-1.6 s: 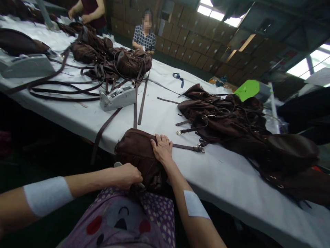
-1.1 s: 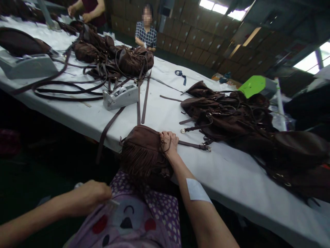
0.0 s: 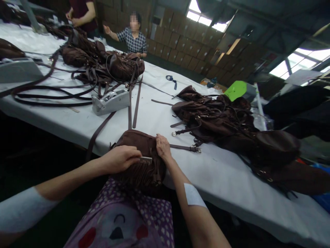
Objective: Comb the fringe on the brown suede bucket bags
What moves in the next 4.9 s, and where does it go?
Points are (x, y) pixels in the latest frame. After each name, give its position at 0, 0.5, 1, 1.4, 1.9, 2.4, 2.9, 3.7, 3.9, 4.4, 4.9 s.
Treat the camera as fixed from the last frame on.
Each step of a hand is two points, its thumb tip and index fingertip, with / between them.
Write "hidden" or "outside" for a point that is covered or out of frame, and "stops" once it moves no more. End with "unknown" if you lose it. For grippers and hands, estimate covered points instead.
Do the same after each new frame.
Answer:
brown suede fringed bucket bag: (140, 156) (140, 156) (140, 155) (139, 154) (136, 159) (133, 160) (137, 150) (145, 145) stops
small pale comb: (141, 158) (155, 154) (149, 163) (142, 167) (129, 190) (120, 190) (131, 173) (146, 156) (145, 163) (138, 170) (120, 168)
left hand: (139, 159)/(138, 162) (152, 154)/(154, 155) (147, 163)/(146, 165) (138, 168)/(142, 170) (127, 192)/(132, 194) (117, 192)/(121, 194) (132, 176)/(135, 176) (145, 160)/(149, 160) (142, 166)/(146, 166) (133, 172)/(138, 174) (117, 169)/(116, 174)
right hand: (156, 136)/(154, 134) (158, 136)/(155, 136) (158, 137)/(154, 136) (158, 136)/(155, 136) (150, 137)/(152, 141) (153, 133)/(154, 139) (152, 128)/(154, 128) (159, 124)/(163, 127) (150, 135)/(156, 129) (149, 135)/(155, 129) (150, 133)/(156, 128)

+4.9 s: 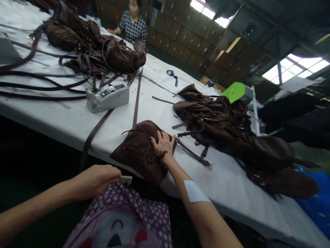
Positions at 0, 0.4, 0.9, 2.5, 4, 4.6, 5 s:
brown suede fringed bucket bag: (145, 150) (151, 152) (150, 153) (143, 154) (143, 151) (149, 155) (155, 155)
small pale comb: (120, 179) (137, 144) (171, 146) (107, 199) hidden (122, 158) (132, 160)
left hand: (116, 181)/(115, 186) (139, 143)/(140, 145) (171, 146)/(173, 147) (117, 208)/(122, 210) unknown
right hand: (152, 137)/(158, 131) (125, 194)/(124, 182) (162, 174)/(159, 169) (154, 143)/(157, 136) (153, 143)/(156, 136) (174, 174)/(175, 167) (173, 167)/(173, 161)

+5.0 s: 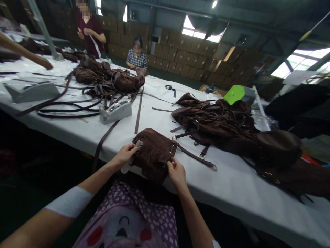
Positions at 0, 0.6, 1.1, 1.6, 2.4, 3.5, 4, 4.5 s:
brown suede fringed bucket bag: (154, 153) (153, 158) (151, 161) (151, 161) (147, 162) (158, 161) (161, 163) (163, 160)
small pale comb: (133, 154) (128, 172) (133, 180) (143, 209) (130, 173) (130, 192) (137, 179) (131, 182)
left hand: (139, 148)/(137, 151) (130, 167)/(131, 169) (131, 177)/(134, 180) (121, 165)/(122, 165) (128, 177)/(126, 184) (150, 142)/(146, 142) (148, 153)/(148, 155) (155, 147)/(154, 150)
right hand: (169, 160)/(170, 157) (128, 176)/(128, 168) (127, 185)/(129, 172) (147, 211)/(143, 199) (139, 179)/(130, 167) (135, 199)/(129, 188) (138, 183)/(137, 180) (136, 186)/(132, 180)

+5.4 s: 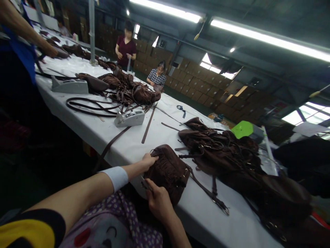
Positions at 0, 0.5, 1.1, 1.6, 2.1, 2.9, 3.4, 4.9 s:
brown suede fringed bucket bag: (167, 172) (170, 166) (170, 171) (166, 168) (165, 171) (164, 170) (152, 164) (168, 173)
small pale comb: (147, 187) (144, 185) (141, 182) (154, 197) (155, 211) (142, 163) (107, 171) (172, 196)
left hand: (159, 156)/(157, 156) (167, 181)/(174, 175) (171, 175)/(176, 167) (170, 172)/(174, 164) (157, 179)/(162, 173) (152, 160)/(152, 157) (116, 160)/(120, 164) (174, 197)/(173, 197)

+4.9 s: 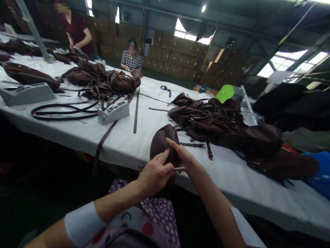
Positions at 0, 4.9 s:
brown suede fringed bucket bag: (164, 152) (188, 118)

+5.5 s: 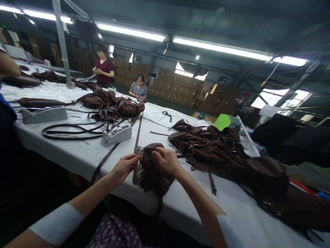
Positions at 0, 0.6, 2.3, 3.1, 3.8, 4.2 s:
brown suede fringed bucket bag: (156, 169) (160, 169) (170, 130) (156, 122) (161, 118) (156, 139)
small pale comb: (138, 164) (159, 175) hidden (160, 182) hidden hidden
left hand: (143, 156)/(144, 157) (173, 157)/(179, 144) (183, 104)/(181, 102) (184, 94)/(180, 91) (173, 89)/(170, 88) (181, 118)/(178, 116)
right hand: (153, 152)/(154, 150) (162, 177)/(158, 176) (139, 214)/(139, 206) (154, 186)/(149, 184) (151, 204)/(145, 214) (149, 165)/(144, 161)

